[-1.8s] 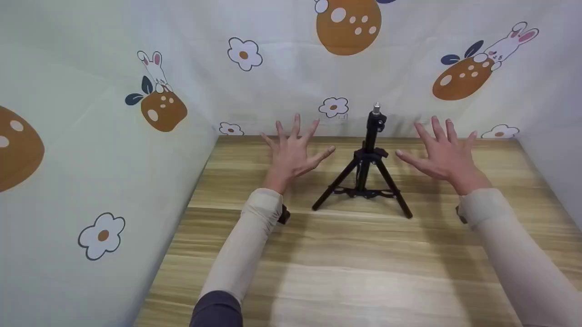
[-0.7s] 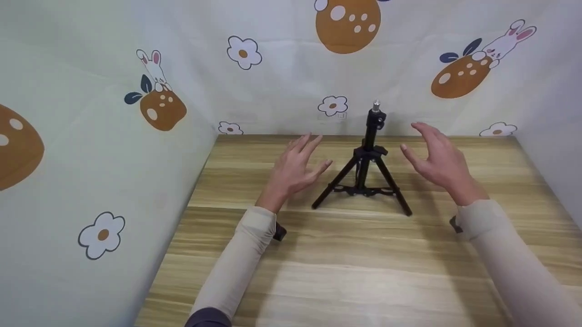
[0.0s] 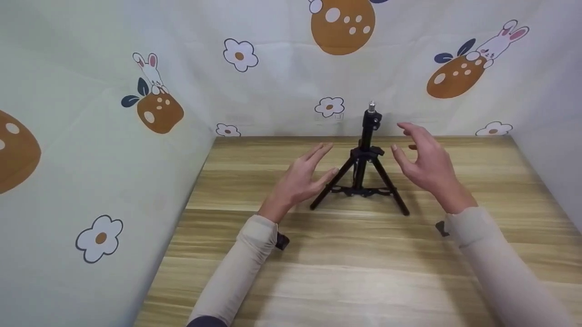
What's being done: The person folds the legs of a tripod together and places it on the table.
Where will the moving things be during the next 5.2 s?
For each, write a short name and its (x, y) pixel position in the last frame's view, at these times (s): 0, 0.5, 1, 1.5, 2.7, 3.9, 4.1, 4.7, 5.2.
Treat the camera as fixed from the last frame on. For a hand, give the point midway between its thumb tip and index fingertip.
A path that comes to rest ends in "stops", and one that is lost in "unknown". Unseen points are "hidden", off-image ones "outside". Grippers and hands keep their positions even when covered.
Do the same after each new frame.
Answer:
left hand: (331, 160) (330, 166) (333, 176) (333, 181) (334, 182) (337, 181) stops
right hand: (392, 139) (390, 137) (388, 134) (379, 132) (371, 122) stops

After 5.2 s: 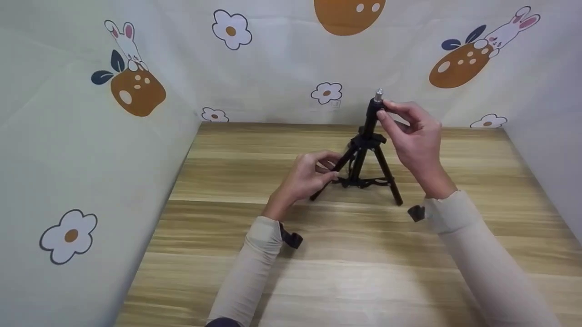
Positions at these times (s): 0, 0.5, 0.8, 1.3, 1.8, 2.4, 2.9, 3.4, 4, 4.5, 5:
left hand: (337, 170) (338, 169) (338, 168) (339, 167) (341, 165) (341, 164) (341, 163) (343, 162) (344, 160) stops

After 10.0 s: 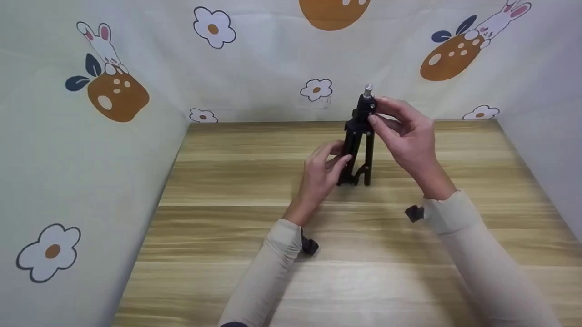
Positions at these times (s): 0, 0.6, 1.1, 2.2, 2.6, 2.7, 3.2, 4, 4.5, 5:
right hand: (370, 113) (372, 128) (368, 144) (365, 150) stops

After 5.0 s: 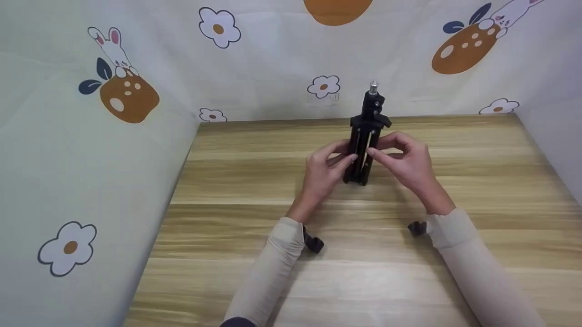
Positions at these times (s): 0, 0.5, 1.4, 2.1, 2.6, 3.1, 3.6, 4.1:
left hand: (351, 152) (348, 149) (347, 150) (357, 162) stops

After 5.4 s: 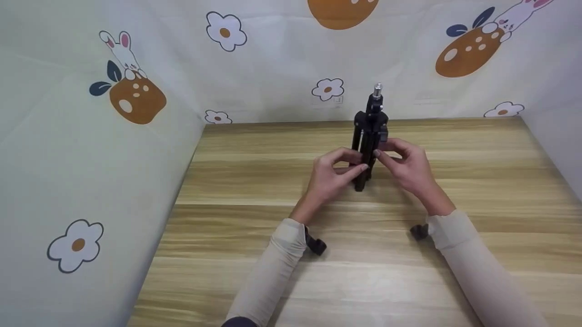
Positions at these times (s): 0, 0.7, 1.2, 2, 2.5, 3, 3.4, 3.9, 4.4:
left hand: (360, 165) (360, 165) (360, 165) (353, 150) (353, 127) (374, 100) (376, 102) (376, 103) (373, 107)
right hand: (371, 152) (371, 152) (371, 151) (368, 161) (366, 173) (363, 178) stops

